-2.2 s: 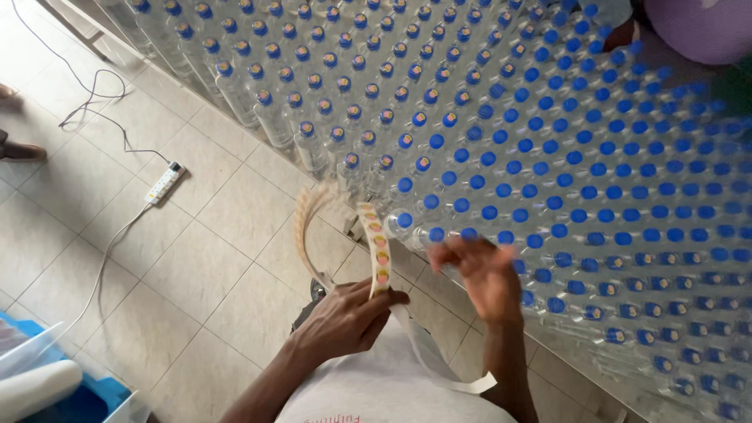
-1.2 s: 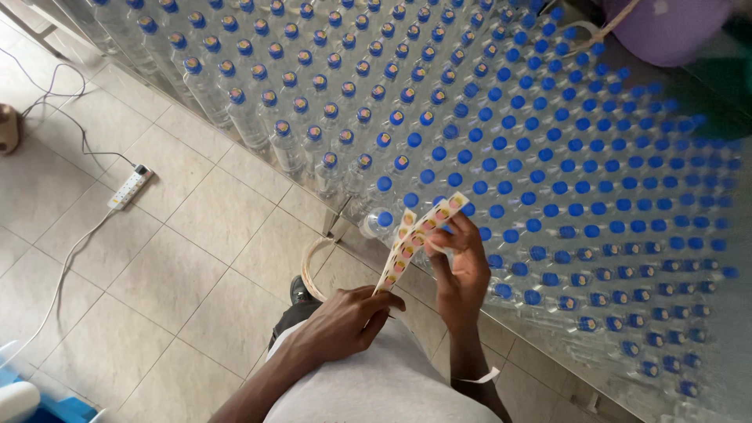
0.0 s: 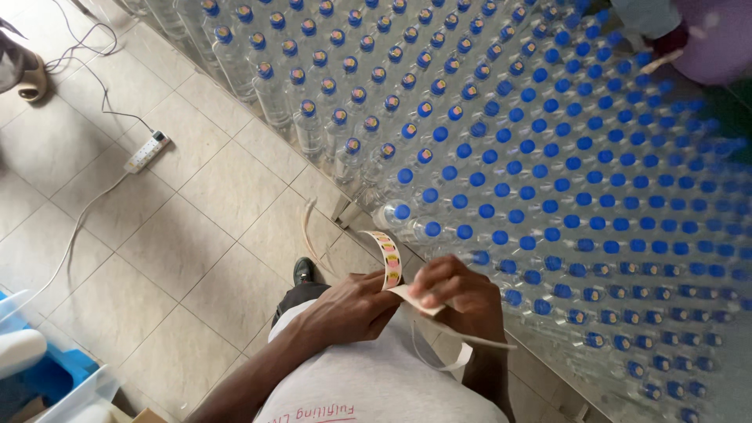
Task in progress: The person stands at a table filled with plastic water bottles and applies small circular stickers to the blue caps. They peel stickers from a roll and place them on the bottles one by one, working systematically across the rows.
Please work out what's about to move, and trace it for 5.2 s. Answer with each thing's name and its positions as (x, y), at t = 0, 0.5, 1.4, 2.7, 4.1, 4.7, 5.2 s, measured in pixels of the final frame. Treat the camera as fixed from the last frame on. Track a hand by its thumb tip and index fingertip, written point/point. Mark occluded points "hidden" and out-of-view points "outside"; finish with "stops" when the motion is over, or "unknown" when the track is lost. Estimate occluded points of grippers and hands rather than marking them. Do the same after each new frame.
bunch of sticker strips: (394, 276) (399, 299) (394, 292) (402, 291) (402, 289) (397, 283) (401, 293)
left hand: (392, 301)/(395, 306) (393, 319)/(408, 319) (385, 316)/(384, 320) (389, 312)/(406, 312) (397, 313)/(389, 316) (400, 309)/(394, 310) (393, 306)/(403, 308)
right hand: (415, 310)/(420, 304) (402, 291)/(390, 267) (427, 331)/(409, 313) (476, 334)/(471, 300) (452, 292)/(449, 280) (403, 293)/(410, 288) (427, 306)/(429, 292)

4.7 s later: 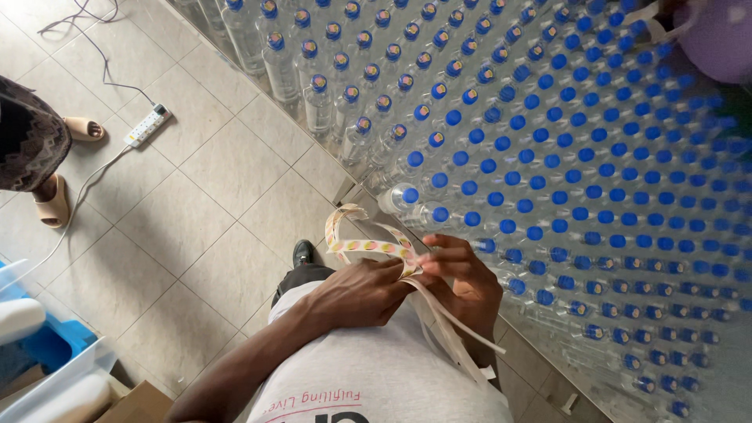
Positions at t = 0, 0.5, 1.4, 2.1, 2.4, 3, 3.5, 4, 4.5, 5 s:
bunch of sticker strips: (407, 266) (410, 276) (409, 274) (407, 227) (404, 252) (419, 280) (413, 262) (388, 250) (325, 235) (305, 215)
left hand: (407, 292)/(401, 293) (399, 289)/(409, 291) (404, 296)/(402, 295) (390, 272)/(412, 286) (392, 260)/(409, 275) (419, 274)/(422, 292) (425, 263)/(420, 279) (395, 258)/(401, 281) (354, 243)/(338, 276) (335, 231)/(305, 257)
right hand: (413, 276)/(420, 270) (438, 289)/(441, 275) (449, 257)/(446, 247) (427, 257)/(418, 244) (455, 300)/(452, 246) (500, 231)/(507, 226) (443, 272)/(450, 248) (407, 280)/(408, 269) (359, 273)/(354, 258) (330, 252)/(328, 242)

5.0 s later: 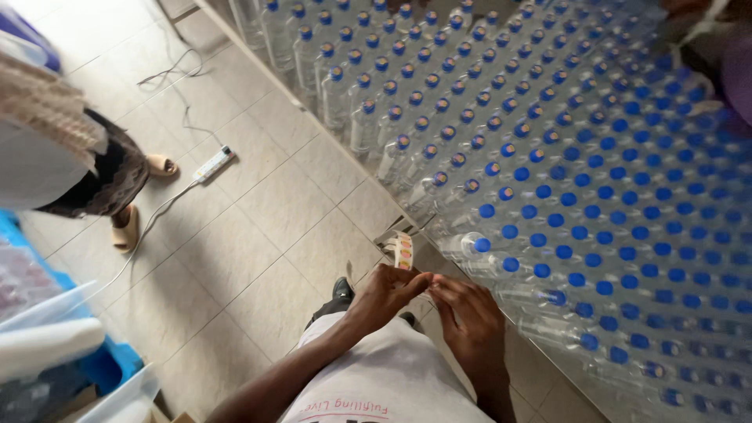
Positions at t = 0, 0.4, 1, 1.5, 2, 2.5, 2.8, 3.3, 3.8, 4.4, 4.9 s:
bunch of sticker strips: (405, 261) (394, 256) (425, 250) (475, 252) (480, 247) (473, 253) (460, 258) (436, 254) (412, 256) (411, 257) (406, 258)
small round sticker: hidden hidden hidden hidden hidden hidden (533, 254) (502, 214) (490, 210) stops
left hand: (431, 276)/(402, 299) (415, 270)/(393, 295) (442, 262)/(426, 288) (482, 264)/(456, 289) (481, 258)/(462, 287) (473, 252)/(451, 278) (464, 256)/(448, 282) (443, 258)/(433, 285) (422, 258)/(415, 289) (424, 259)/(417, 286) (417, 256)/(418, 281)
right hand: (430, 296)/(430, 286) (415, 284)/(415, 282) (450, 274)/(450, 269) (505, 273)/(508, 270) (517, 268)/(515, 267) (499, 276)/(501, 275) (537, 274)/(534, 271) (505, 217)/(502, 216) (494, 208)/(491, 211) (487, 210)/(490, 209) (483, 209)/(491, 201)

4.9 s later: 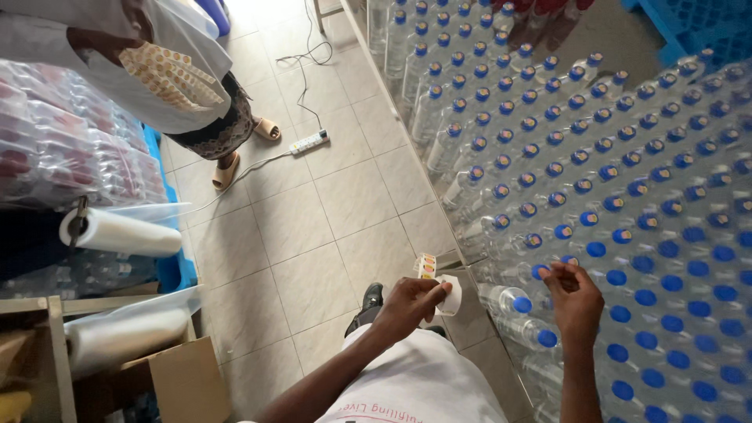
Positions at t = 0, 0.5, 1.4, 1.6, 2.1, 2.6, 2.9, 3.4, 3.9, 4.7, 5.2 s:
bunch of sticker strips: (437, 282) (430, 275) (383, 235) (380, 236) (383, 241) (396, 247) (415, 260) (455, 278) (472, 290) (467, 289) (464, 286)
small round sticker: hidden hidden hidden hidden hidden hidden hidden hidden hidden (515, 326) (530, 305)
left hand: (449, 285)/(440, 309) (440, 272)/(428, 304) (390, 229)/(385, 257) (383, 228)/(386, 258) (392, 261)/(403, 253) (415, 270)/(422, 263) (436, 282)/(445, 275) (467, 307)/(483, 298) (483, 318)/(490, 315) (484, 315)/(488, 312) (480, 311)/(485, 307)
right hand: (540, 269)/(552, 265) (551, 270)/(554, 268) (399, 265)/(403, 257) (395, 262)/(396, 252) (400, 273)/(409, 264) (414, 278)/(418, 266) (442, 289)/(444, 277) (484, 310)/(484, 304) (496, 325)/(497, 320) (513, 327)/(513, 324) (533, 305)/(534, 305)

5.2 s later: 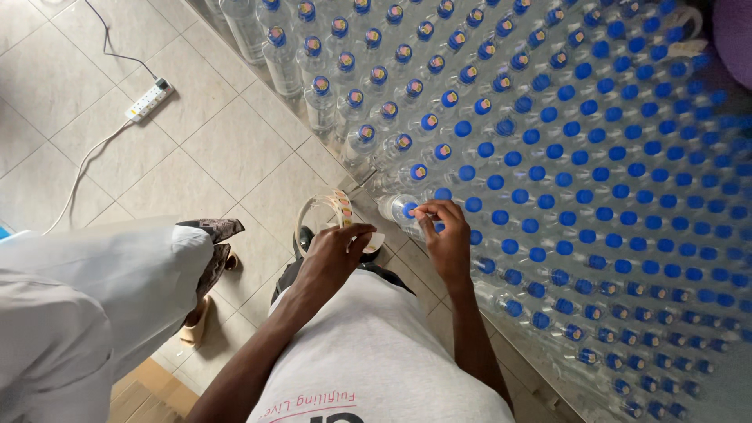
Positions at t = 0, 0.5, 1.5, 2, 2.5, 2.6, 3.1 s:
bunch of sticker strips: (347, 219) (347, 217) (339, 215) (302, 211) (248, 155) (234, 123) (243, 90)
clear water bottle with blue cap: (398, 208) (398, 208) (394, 214) (450, 158) outside outside outside
small round sticker: (412, 213) (411, 211) (405, 218) (524, 110) outside outside outside
left hand: (369, 238)/(375, 231) (369, 234)/(375, 227) (357, 232)/(364, 226) (321, 218)/(330, 212) (259, 155)/(271, 153) (248, 132)/(261, 133) (252, 96)/(269, 102)
right hand: (416, 211)/(416, 211) (412, 210)/(416, 206) (389, 222)/(401, 207) (493, 120)/(503, 98) outside outside outside

